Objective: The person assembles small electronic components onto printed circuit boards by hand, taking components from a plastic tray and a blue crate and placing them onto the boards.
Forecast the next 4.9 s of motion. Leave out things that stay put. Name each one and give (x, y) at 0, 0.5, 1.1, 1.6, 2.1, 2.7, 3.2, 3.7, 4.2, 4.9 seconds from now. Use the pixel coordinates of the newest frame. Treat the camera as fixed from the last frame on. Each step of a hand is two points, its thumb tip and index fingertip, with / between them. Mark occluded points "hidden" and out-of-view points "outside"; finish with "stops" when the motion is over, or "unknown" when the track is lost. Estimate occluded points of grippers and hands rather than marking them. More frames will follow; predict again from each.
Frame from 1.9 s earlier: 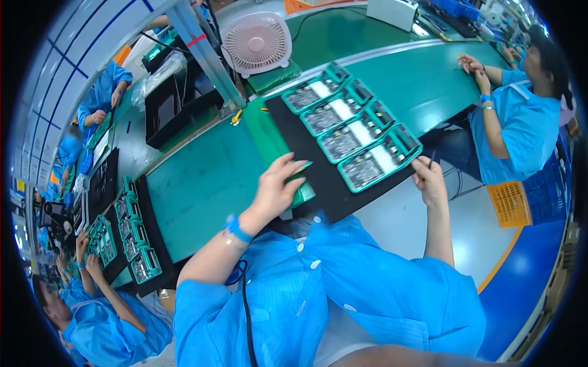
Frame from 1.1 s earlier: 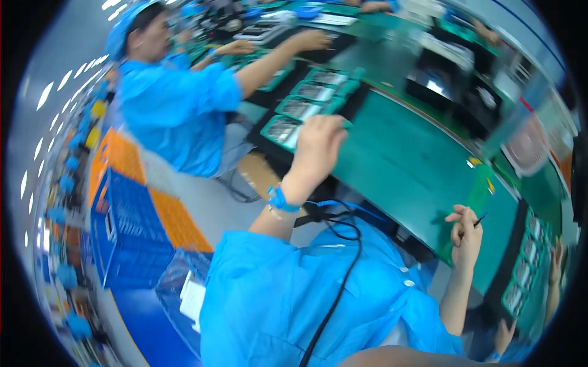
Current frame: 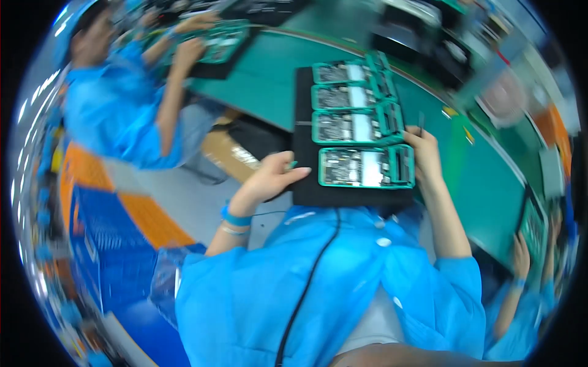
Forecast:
black tray of four teal devices: (351, 131) (367, 105) (361, 85) stops
metal tweezers: (422, 124) (433, 142) (414, 60) (383, 35) (381, 40) (382, 38) (383, 39) (378, 48) (380, 36) (381, 37)
small teal-tipped pry stick: (292, 165) (308, 128) (366, 33) (365, 34) (366, 36) (366, 34) (367, 36) (356, 44) (364, 34) (365, 34)
left hand: (308, 172)/(285, 173) (315, 137)/(297, 130) (360, 33)/(364, 30) (359, 34)/(359, 32) (360, 36)/(360, 35) (361, 34)/(360, 34) (363, 36)/(361, 34) (350, 44)/(350, 40) (359, 32)/(358, 30) (360, 34)/(358, 32)
right hand: (402, 131)/(403, 131) (415, 139)/(415, 137) (414, 60)/(419, 62) (386, 34)/(394, 34) (386, 40)/(395, 38) (386, 39)/(395, 37) (385, 38)/(396, 37) (384, 48)/(394, 46) (384, 35)/(394, 33) (385, 37)/(393, 34)

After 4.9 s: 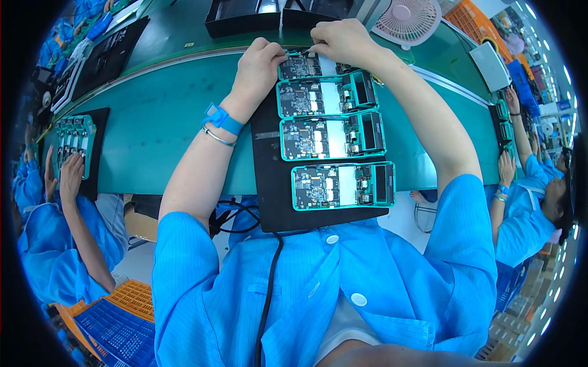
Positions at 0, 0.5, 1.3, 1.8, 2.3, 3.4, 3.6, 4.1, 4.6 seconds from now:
metal tweezers: (308, 50) (307, 51) (305, 51) (311, 67) (310, 80) stops
small teal-tipped pry stick: (289, 54) (290, 54) (291, 55) (289, 71) (290, 84) stops
left hand: (283, 56)/(280, 55) (283, 57)/(281, 55) (284, 55)/(282, 53) (280, 71)/(279, 67) (282, 86)/(281, 82) (282, 87)/(281, 84) (282, 87)/(281, 84) (281, 87)/(282, 84) (282, 93)/(282, 90)
right hand: (314, 49)/(321, 42) (313, 48)/(320, 42) (313, 49)/(320, 43) (318, 65)/(325, 56) (317, 77)/(327, 70) (316, 79)/(321, 71) (316, 78)/(320, 69) (316, 80)/(321, 72) (318, 79)/(329, 72)

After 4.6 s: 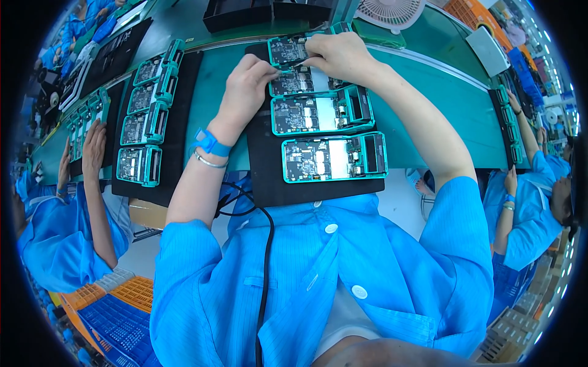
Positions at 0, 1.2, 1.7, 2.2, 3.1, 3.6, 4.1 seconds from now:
metal tweezers: (300, 64) (302, 98) stops
small teal-tipped pry stick: (281, 72) (287, 103) (286, 104) (286, 104) stops
left hand: (274, 77)/(273, 74) (277, 109)/(278, 105) stops
right hand: (308, 63)/(318, 56) (311, 95)/(318, 88) stops

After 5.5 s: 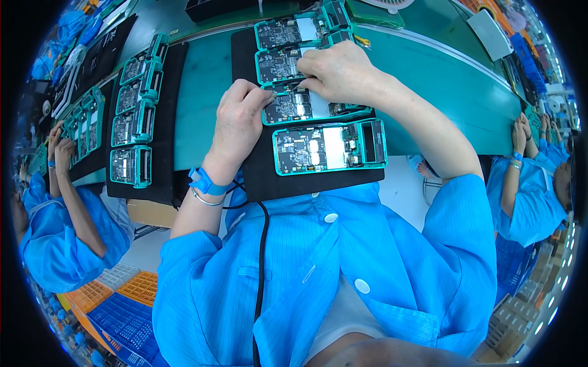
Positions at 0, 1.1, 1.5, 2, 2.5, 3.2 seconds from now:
metal tweezers: (296, 87) (299, 100) (307, 122) (307, 130) stops
small teal-tipped pry stick: (277, 95) (280, 107) (288, 128) (290, 132) stops
left hand: (266, 98)/(267, 95) (268, 112)/(269, 108) (276, 133)/(277, 129) (275, 138)/(280, 133) stops
right hand: (309, 83)/(312, 74) (310, 94)/(315, 85) (321, 119)/(326, 108) (321, 128)/(329, 116) stops

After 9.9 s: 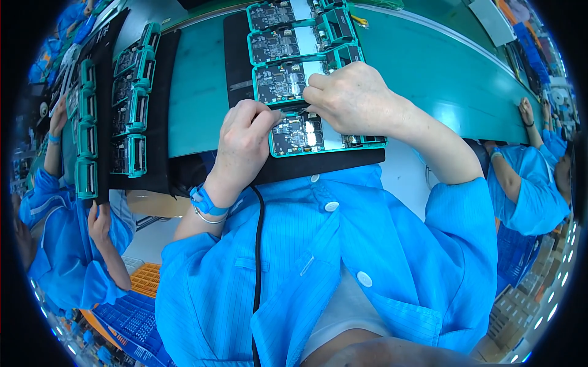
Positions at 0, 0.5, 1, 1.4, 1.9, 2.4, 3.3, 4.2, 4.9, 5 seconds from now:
black tray of four teal devices: (299, 76) (299, 76) (304, 79) (324, 80) (324, 83) (429, 74) (96, 117) stops
black tray of four teal devices: (138, 107) (138, 107) (138, 107) (138, 107) (138, 107) (138, 107) (119, 115) (87, 146) (72, 148) (71, 149)
black tray of four teal devices: (92, 127) (92, 127) (92, 127) (92, 127) (92, 127) (92, 127) (87, 136) (69, 159) (64, 160) (63, 159)
metal tweezers: (303, 110) (306, 109) (398, 85) (388, 74) (403, 92) (286, 67) (134, 78) (123, 90) (141, 68) (140, 68)
small teal-tipped pry stick: (286, 114) (290, 119) (221, 104) (209, 118) (208, 127) (82, 173) (82, 168) (85, 156) (91, 156) (91, 157)
left hand: (274, 124)/(277, 117) (271, 125)/(277, 121) (229, 119)/(224, 99) (233, 124)/(228, 107) (212, 142)/(217, 127) (89, 165)/(87, 158) (87, 164)/(86, 161) (91, 159)/(90, 148) stops
right hand: (322, 107)/(320, 98) (324, 105)/(327, 96) (385, 96)/(384, 74) (373, 86)/(368, 77) (391, 97)/(390, 89) (482, 86)/(477, 77) (124, 94)/(132, 101) (121, 101)/(124, 103) (143, 77)/(143, 80) (140, 76)/(145, 80)

